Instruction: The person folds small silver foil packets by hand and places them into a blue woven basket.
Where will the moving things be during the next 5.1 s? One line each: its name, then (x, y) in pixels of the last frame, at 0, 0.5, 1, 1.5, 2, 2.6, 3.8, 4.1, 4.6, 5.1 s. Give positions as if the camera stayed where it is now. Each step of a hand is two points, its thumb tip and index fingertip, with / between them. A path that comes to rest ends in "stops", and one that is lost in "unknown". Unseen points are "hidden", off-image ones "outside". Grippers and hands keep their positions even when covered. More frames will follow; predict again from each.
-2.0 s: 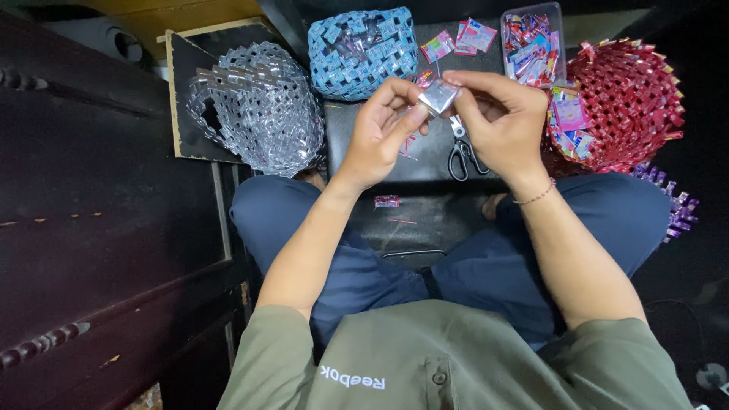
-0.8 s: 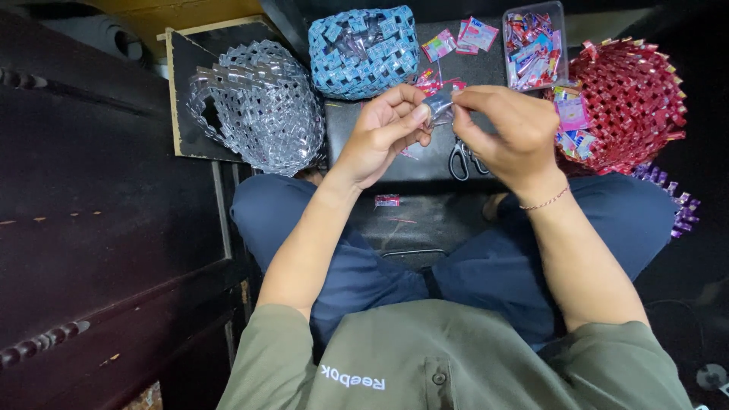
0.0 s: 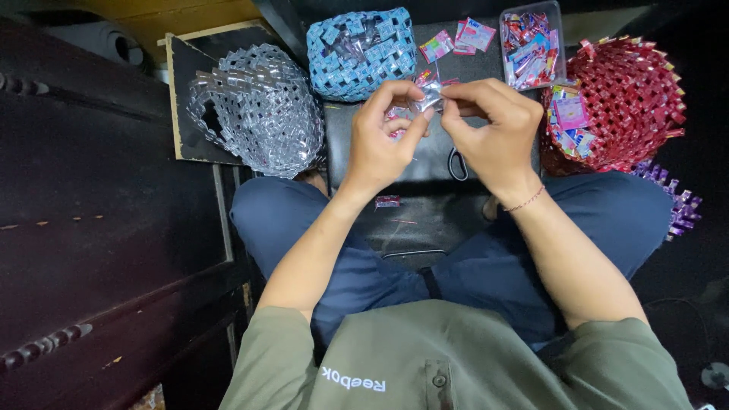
small silver foil packet: (429, 98) (432, 96) (441, 115) (431, 114) (425, 120) (423, 121) (426, 111) (433, 104) (430, 97) (423, 104)
left hand: (428, 118)/(420, 95) (428, 109)/(425, 92) (425, 110)/(433, 105) (417, 108)/(426, 106) (412, 108)/(415, 117) (413, 114)/(416, 123) (417, 111)/(423, 116) (416, 110)/(424, 99) (427, 116)/(423, 82) (431, 118)/(425, 85)
right hand: (451, 106)/(447, 90) (443, 109)/(446, 90) (440, 121)/(439, 106) (441, 109)/(436, 105) (436, 116)/(431, 112) (426, 113)/(426, 114) (434, 106)/(430, 104) (448, 102)/(445, 99) (441, 115)/(448, 81) (440, 107)/(445, 89)

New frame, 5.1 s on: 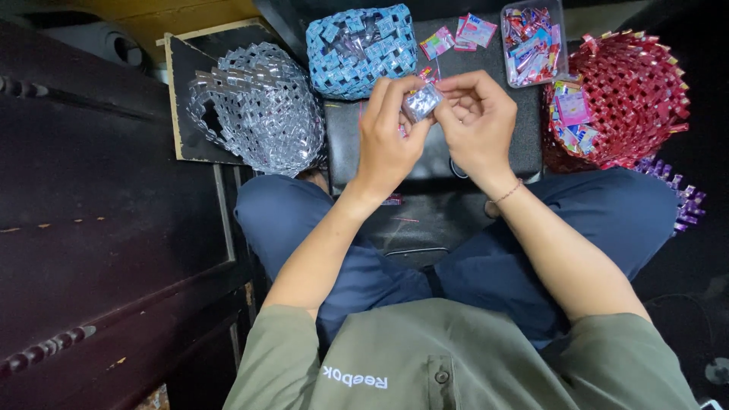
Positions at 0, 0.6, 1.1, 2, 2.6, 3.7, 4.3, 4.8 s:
small silver foil packet: (421, 102) (443, 94) (440, 93) (435, 103) (436, 102) (429, 110) stops
left hand: (430, 117)/(423, 84) (439, 121)/(434, 82) (439, 128)/(425, 85) (432, 125)/(432, 101) (428, 118)/(432, 101) (422, 107)/(424, 99) (422, 103)/(422, 102) (423, 110)/(426, 115)
right hand: (439, 106)/(444, 88) (455, 94)/(464, 79) (456, 92)/(465, 81) (456, 97)/(457, 91) (458, 97)/(456, 91) (437, 97)/(430, 99) (432, 101)/(423, 97) (445, 97)/(434, 96)

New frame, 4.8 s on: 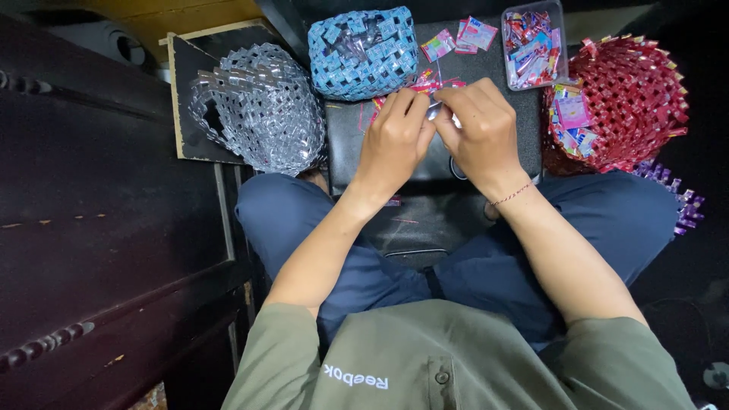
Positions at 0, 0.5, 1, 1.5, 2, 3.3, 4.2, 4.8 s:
small silver foil packet: (434, 109) (438, 106) (436, 107) (436, 107) (434, 106) (442, 97) (429, 103) (424, 99)
left hand: (424, 110)/(427, 115) (432, 106)/(440, 99) (429, 104)/(433, 104) (432, 105)/(438, 98) (422, 102)/(425, 99) (438, 123)/(427, 86) (413, 113)/(414, 93) (406, 108)/(411, 90)
right hand: (446, 98)/(435, 96) (453, 95)/(442, 89) (450, 97)/(441, 91) (449, 96)/(443, 93) (450, 100)/(446, 93) (454, 95)/(458, 76) (440, 112)/(444, 86) (445, 102)/(448, 89)

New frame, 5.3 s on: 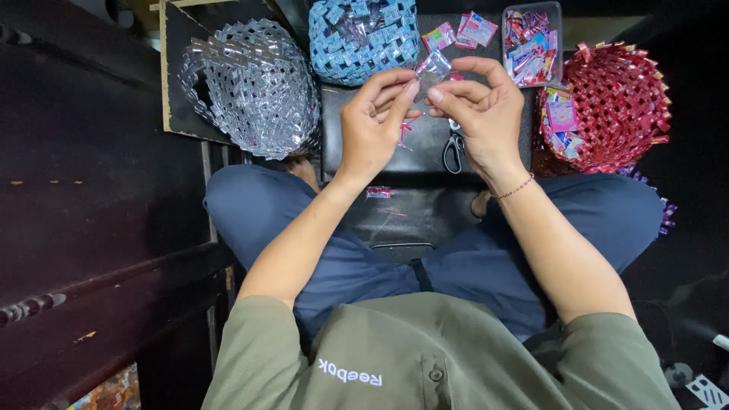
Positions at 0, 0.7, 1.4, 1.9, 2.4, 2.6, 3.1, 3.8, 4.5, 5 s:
small silver foil packet: (431, 72) (423, 70) (420, 73) (424, 71) (424, 78) (418, 80) stops
left hand: (413, 96)/(411, 76) (417, 93)/(416, 90) (418, 99)/(418, 90) (421, 97)/(422, 90) (426, 103)/(425, 84) (421, 99)/(425, 85) (411, 90)/(414, 85) (410, 91)/(417, 85) (412, 90)/(414, 80) (403, 83)/(406, 69)
right hand: (438, 98)/(458, 65) (437, 97)/(466, 71) (432, 97)/(460, 76) (433, 101)/(464, 70) (438, 96)/(470, 74) (435, 98)/(465, 76) (425, 108)/(447, 81) (418, 108)/(429, 93) (426, 101)/(430, 101) (426, 106)/(432, 92)

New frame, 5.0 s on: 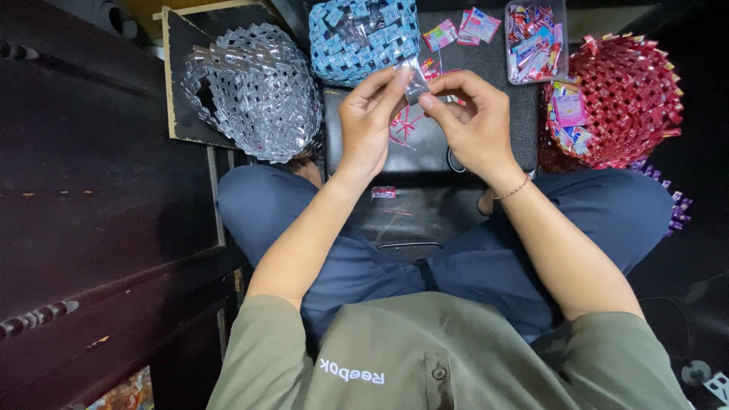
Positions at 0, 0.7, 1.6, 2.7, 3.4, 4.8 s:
small silver foil packet: (413, 82) (432, 64) (443, 80) (413, 81) (417, 62) (432, 85)
left hand: (401, 83)/(405, 69) (424, 96)/(425, 86) (428, 104)/(424, 82) (412, 95)/(406, 61) (411, 106)/(406, 89) (409, 107)/(411, 88)
right hand: (425, 105)/(431, 91) (441, 90)/(446, 77) (449, 88)/(450, 59) (425, 96)/(427, 73) (429, 79)/(427, 78) (429, 106)/(432, 101)

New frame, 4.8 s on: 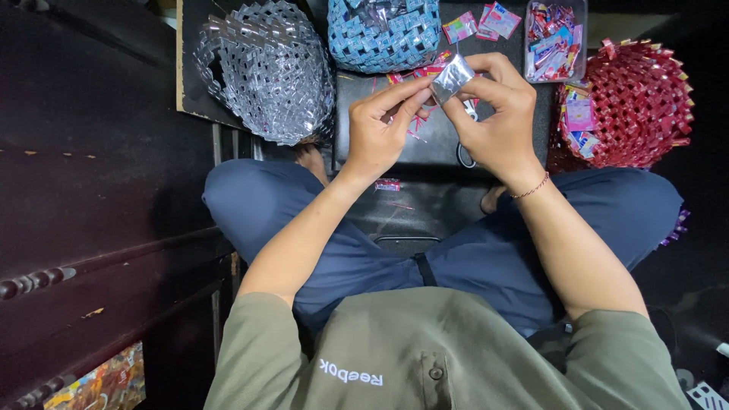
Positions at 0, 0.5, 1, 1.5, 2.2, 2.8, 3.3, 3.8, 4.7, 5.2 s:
small silver foil packet: (451, 79) (458, 78) (462, 75) (458, 77) (451, 73) (446, 77) (452, 98) (451, 102) (459, 110) (463, 110)
left hand: (425, 100)/(429, 81) (429, 102)/(434, 86) (435, 105)/(439, 86) (431, 108)/(437, 86) (431, 104)/(433, 76) (436, 107)/(432, 92) (451, 128)/(441, 116) (448, 130)/(433, 118) (443, 141)/(443, 128) (446, 135)/(440, 127)
right hand: (446, 100)/(450, 95) (452, 96)/(452, 81) (456, 93)/(453, 79) (445, 96)/(445, 86) (444, 98)/(437, 92) (442, 105)/(439, 96) (461, 107)/(464, 65) (460, 119)/(452, 85) (476, 102)/(463, 82) (478, 104)/(467, 79)

